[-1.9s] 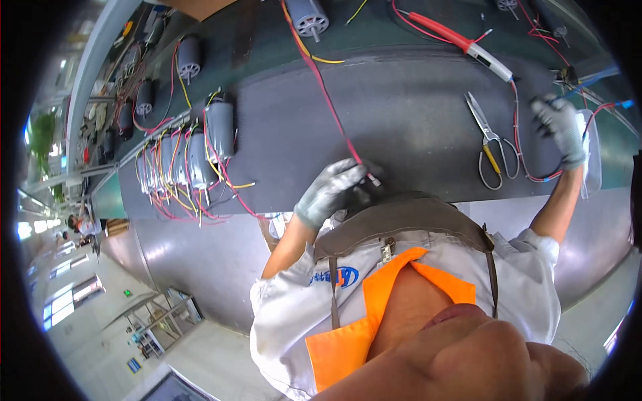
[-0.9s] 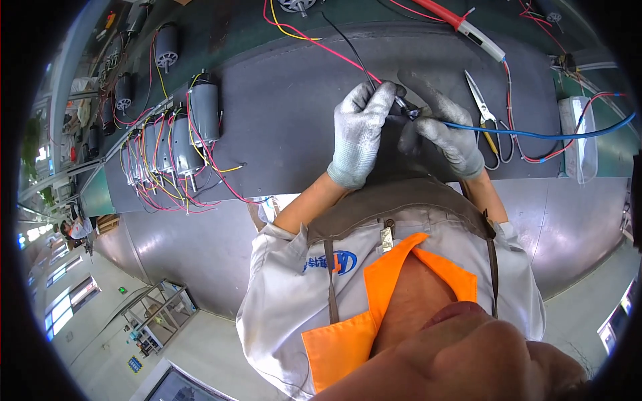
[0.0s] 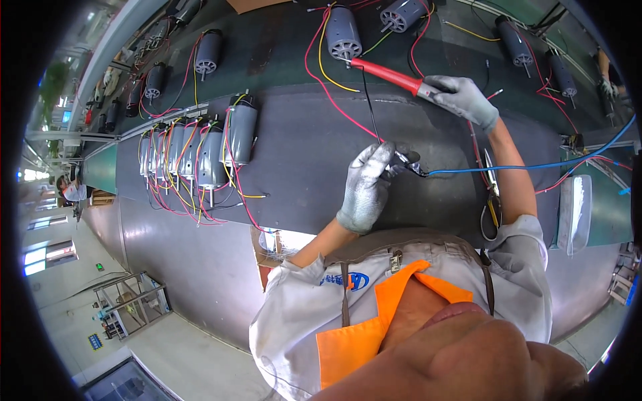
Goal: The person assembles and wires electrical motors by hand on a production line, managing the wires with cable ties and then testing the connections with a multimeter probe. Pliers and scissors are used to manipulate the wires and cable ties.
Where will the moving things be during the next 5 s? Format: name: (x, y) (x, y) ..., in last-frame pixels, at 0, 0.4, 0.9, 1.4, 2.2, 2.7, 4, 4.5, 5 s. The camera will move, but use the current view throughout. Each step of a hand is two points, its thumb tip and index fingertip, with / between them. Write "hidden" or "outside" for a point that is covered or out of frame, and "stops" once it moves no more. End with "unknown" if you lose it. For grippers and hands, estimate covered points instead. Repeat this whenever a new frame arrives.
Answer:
grey cylindrical motor with wires: (403, 14) (403, 14) (403, 14) (405, 24) (420, 194) (388, 183) (399, 195) (391, 198) (398, 198)
red and white test probe: (413, 85) (498, 112) (525, 128) stops
blue test lead with black clips: (417, 169) (425, 176) (585, 155) stops
white cable tie: hidden hidden hidden hidden hidden hidden (466, 205) (387, 145) (412, 150)
red and black motor lead wires: (346, 112) (356, 115) (277, 99) stops
left hand: (386, 148)/(403, 150) (396, 150)/(413, 150) (284, 155)/(251, 127) (417, 39)/(399, 32) (393, 171)/(387, 161) (386, 128)/(377, 145) (399, 154)/(376, 172) (388, 149)/(384, 163) (398, 160)/(400, 157)
right hand: (438, 97)/(430, 80) (501, 141)/(502, 113) (449, 153)/(449, 139) (447, 152)/(447, 133) (436, 195)/(428, 192) (293, 227)/(297, 216) (518, 181)/(510, 167) (403, 196)/(394, 186) (425, 153)/(422, 130)

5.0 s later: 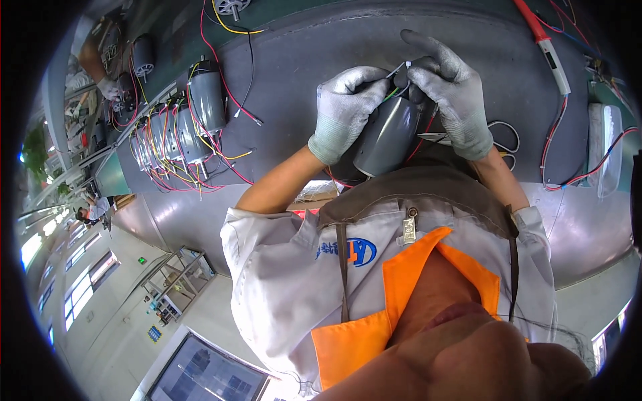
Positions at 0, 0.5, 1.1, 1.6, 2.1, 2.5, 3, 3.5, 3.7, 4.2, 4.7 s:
grey cylindrical motor with wires: (389, 130) (401, 141) (411, 133) (399, 149) (398, 137) (400, 134) (400, 134) outside outside stops
blue test lead with black clips: hidden hidden hidden hidden hidden hidden hidden hidden hidden (469, 96) (443, 168)
scissors with yellow handle: (480, 144) (480, 144) (480, 144) (480, 144) (488, 161) (496, 142) (501, 119) (508, 124) stops
white cable tie: (397, 69) (421, 75) (438, 65) (408, 75) (483, 71) (443, 50) (304, 145) hidden hidden hidden hidden
left hand: (383, 84)/(386, 79) (414, 83)/(416, 73) (421, 96)/(418, 92) (407, 128)/(413, 112) (455, 94)/(451, 88) (438, 39)/(451, 48) (317, 145)/(347, 114) (356, 2)/outside outside (381, 112)/(395, 111) (415, 76)/(429, 85)
right hand: (413, 71)/(404, 43) (430, 84)/(421, 63) (465, 45)/(455, 47) (418, 42)/(408, 50) (502, 184)/(501, 155) (487, 164)/(497, 125) (499, 146)/(511, 126) (383, 26)/(385, 18) (460, 25)/(461, 7) (486, 91)/(478, 81) (456, 138)/(443, 83)

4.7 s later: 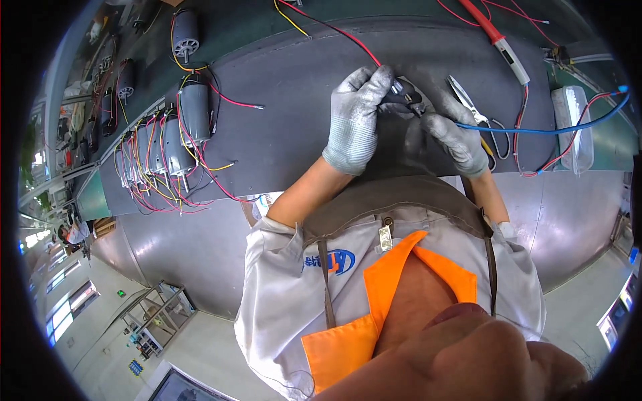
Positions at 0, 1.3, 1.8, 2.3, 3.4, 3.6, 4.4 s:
grey cylindrical motor with wires: hidden outside outside outside (356, 5) (367, 24) (349, 79)
red and white test probe: (497, 38) (365, 9) (493, 36) (526, 57) stops
blue test lead with black clips: (418, 108) (382, 91) (392, 86) (557, 48) stops
left hand: (386, 69)/(400, 79) (349, 70)/(368, 69) (356, 62)/(373, 62) (249, 95)/(220, 86) (350, 17)/outside (386, 6)/outside (307, 75)/(309, 59)
right hand: (428, 118)/(412, 76) (393, 19)/outside (495, 71)/(491, 35) (454, 29)/(451, 20) (366, 123)/(342, 107) (402, 54)/(396, 33) (407, 126)/(407, 116)

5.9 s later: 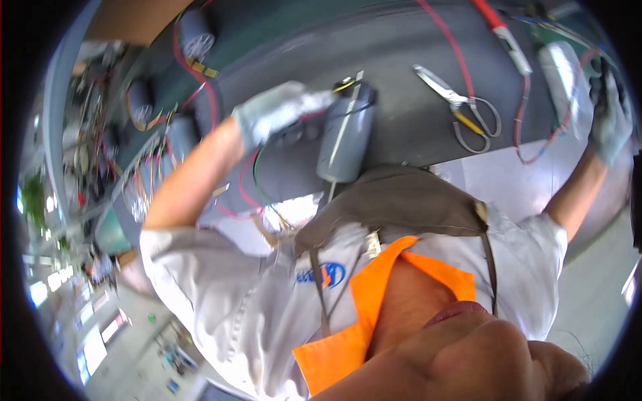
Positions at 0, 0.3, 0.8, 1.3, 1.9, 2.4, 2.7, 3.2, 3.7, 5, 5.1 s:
grey cylindrical motor with wires: (346, 133) (339, 139) (340, 138) (349, 137) (360, 134) (365, 148) (360, 156) (360, 147) (362, 143) (284, 54) (243, 34)
scissors with yellow handle: (455, 100) (455, 100) (455, 100) (455, 100) (455, 100) (455, 100) (455, 100) (463, 118) (477, 127) (467, 103) (467, 103)
white cable tie: hidden (364, 111) (337, 73) (358, 80) (374, 73) (398, 94) (412, 100) (436, 112) (422, 61) hidden hidden
left hand: (337, 96)/(322, 124) (325, 97)/(311, 126) (333, 87)/(335, 90) (347, 91)/(350, 86) (349, 96)/(346, 85) (378, 115)/(376, 111) (373, 127)/(382, 117) (408, 108)/(407, 93) (423, 78)/(416, 77) (288, 50)/(251, 42) (237, 38)/(229, 37)
right hand: (603, 77)/(597, 58) (382, 100)/(365, 94) (364, 97)/(355, 83) (367, 80)/(355, 57) (389, 55)/(393, 55) (416, 75)/(400, 87) (392, 52)/(383, 56) (482, 151)/(473, 119) (475, 167)/(485, 129) (295, 44)/(302, 44) (282, 44)/(282, 35)

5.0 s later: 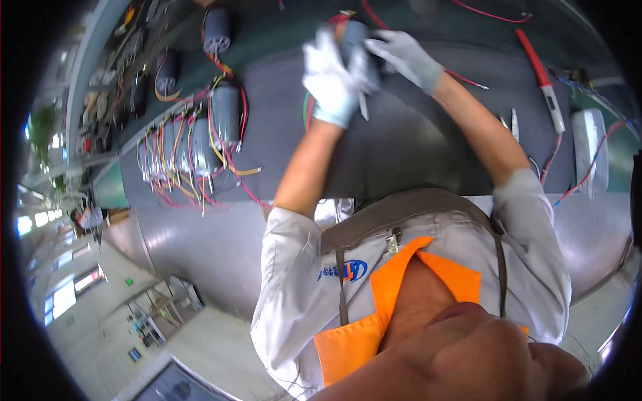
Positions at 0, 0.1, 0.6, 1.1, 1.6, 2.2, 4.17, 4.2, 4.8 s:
grey cylindrical motor with wires: (355, 55) (317, 23) (286, 7) stops
blue test lead with black clips: hidden hidden (572, 72) (449, 121) (434, 124) (437, 127) (439, 80) (447, 67) (572, 69)
left hand: (358, 52)/(322, 34) (306, 26)/(296, 24) (342, 149)/(351, 139) (389, 102)/(400, 105) (399, 101)/(410, 103) (403, 104)/(413, 104) (294, 114)/(282, 113) (279, 123)/(255, 119) outside
right hand: (365, 48)/(367, 50) (352, 44)/(351, 36) (577, 76)/(575, 72) (453, 142)/(434, 108) (447, 134)/(421, 96) (450, 135)/(423, 98) (480, 103)/(459, 100) (476, 90)/(459, 86) (496, 71)/(493, 59)

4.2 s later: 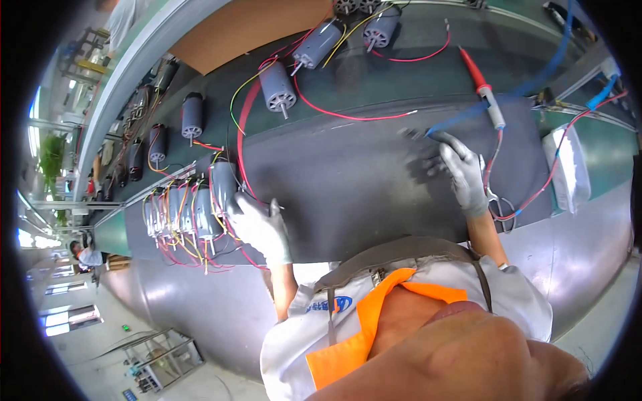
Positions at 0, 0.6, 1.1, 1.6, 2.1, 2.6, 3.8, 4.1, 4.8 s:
grey cylindrical motor with wires: (318, 43) (313, 60) (336, 179) (380, 177) (396, 188) (370, 187) (391, 189) (398, 184) (392, 185)
blue test lead with black clips: (419, 134) (539, 101) (539, 101) (539, 101) (539, 101) (539, 101) (539, 101) (539, 101) hidden
white cable tie: hidden hidden hidden hidden hidden hidden hidden (452, 210) (426, 176)
left hand: (275, 196)/(254, 191) (320, 60)/(305, 57) (352, 192)/(320, 154) (389, 176)/(353, 148) (368, 144)/(374, 170) (354, 160)/(342, 166) (370, 181)/(354, 192) (373, 175)/(359, 192) (353, 173)/(359, 174)
right hand: (443, 154)/(429, 152) (466, 127)/(462, 116) (359, 186)/(355, 169) (446, 248)/(430, 238) (316, 250)/(317, 240) (521, 190)/(513, 176) (596, 152)/(599, 144) (490, 176)/(480, 168) (396, 218)/(381, 207)

